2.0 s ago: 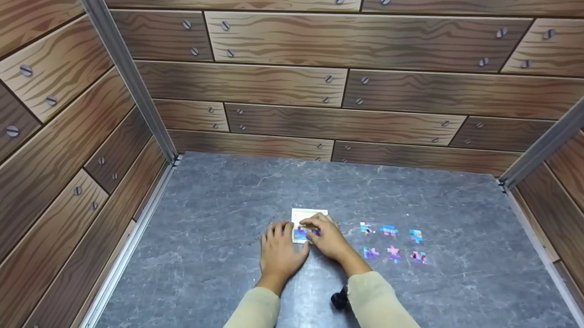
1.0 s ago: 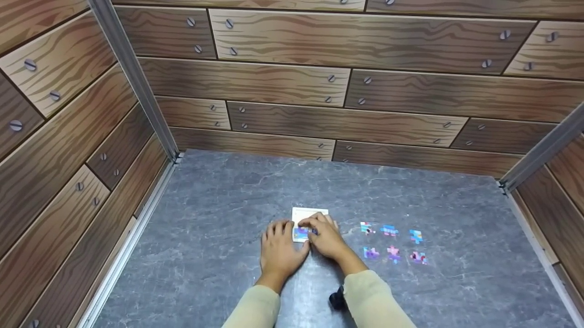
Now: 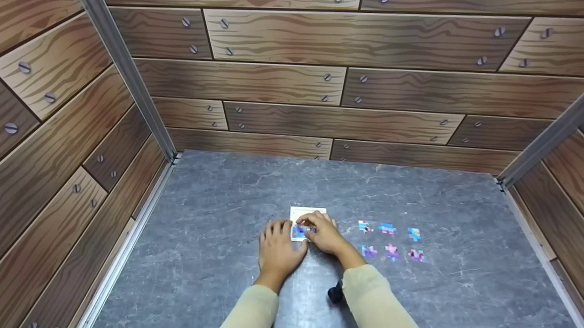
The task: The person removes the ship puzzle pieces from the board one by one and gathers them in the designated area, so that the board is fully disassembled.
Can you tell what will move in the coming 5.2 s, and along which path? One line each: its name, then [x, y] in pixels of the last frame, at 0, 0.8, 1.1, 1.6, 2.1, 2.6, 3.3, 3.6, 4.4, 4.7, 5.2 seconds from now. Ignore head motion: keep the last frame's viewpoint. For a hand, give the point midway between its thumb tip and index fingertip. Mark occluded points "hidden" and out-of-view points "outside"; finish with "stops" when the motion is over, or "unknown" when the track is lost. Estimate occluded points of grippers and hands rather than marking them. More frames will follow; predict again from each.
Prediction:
blue and purple corner puzzle piece: [298, 231] [298, 231] [298, 231] [299, 229] [305, 226] [335, 233] [363, 255] [371, 266] [372, 281] stops
right hand: [310, 231] [309, 230] [308, 229] [309, 226] [314, 223] [343, 230] [370, 251] [378, 263] [377, 276] [373, 282] [374, 284]

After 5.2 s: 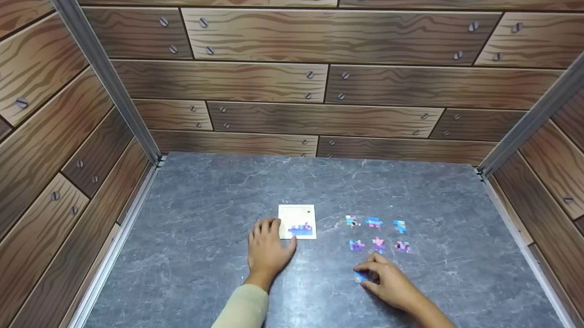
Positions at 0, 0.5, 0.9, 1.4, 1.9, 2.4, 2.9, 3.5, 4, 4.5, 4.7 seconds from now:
right hand: [362, 277] [358, 262] [330, 238] [309, 229] [306, 231] stops

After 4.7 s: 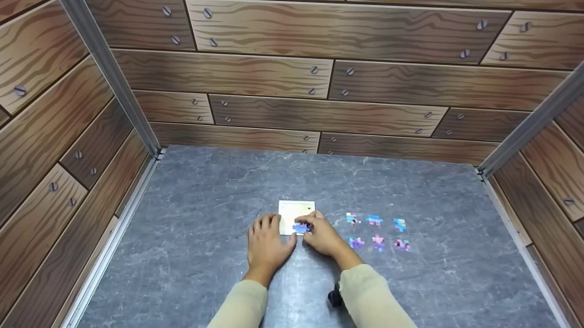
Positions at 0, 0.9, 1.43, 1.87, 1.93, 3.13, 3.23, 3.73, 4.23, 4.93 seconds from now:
blue edge puzzle piece: [300, 228] [317, 236] [345, 258] [370, 269] [375, 270] [383, 274] stops
right hand: [309, 231] [324, 236] [352, 257] [376, 269] [380, 270] [384, 273] [384, 274] [384, 275] [388, 271] [342, 234]

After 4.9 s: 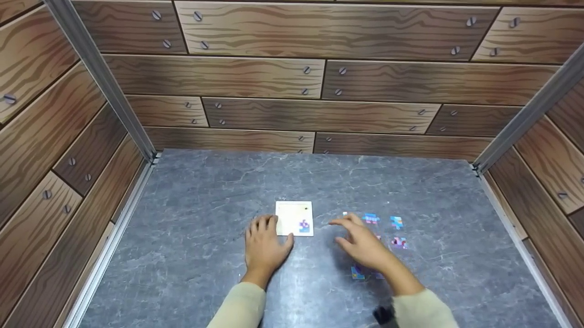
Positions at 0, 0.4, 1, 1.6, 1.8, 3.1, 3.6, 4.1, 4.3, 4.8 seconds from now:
blue and pink corner puzzle piece: [304, 226] [304, 226] [304, 228] [304, 226] [305, 226] [306, 227] [307, 228] [314, 228] [324, 229] [356, 250]
right hand: [339, 233] [314, 229] [309, 232] [310, 229] [312, 228] [313, 229] [311, 231] [319, 229] [328, 231] [359, 250]

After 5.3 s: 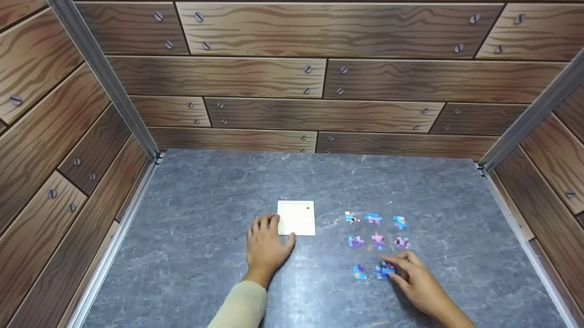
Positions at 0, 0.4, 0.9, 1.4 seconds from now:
blue and pink corner puzzle piece: [388, 269] [406, 270] stops
right hand: [390, 267] [407, 270] [408, 273] [410, 273]

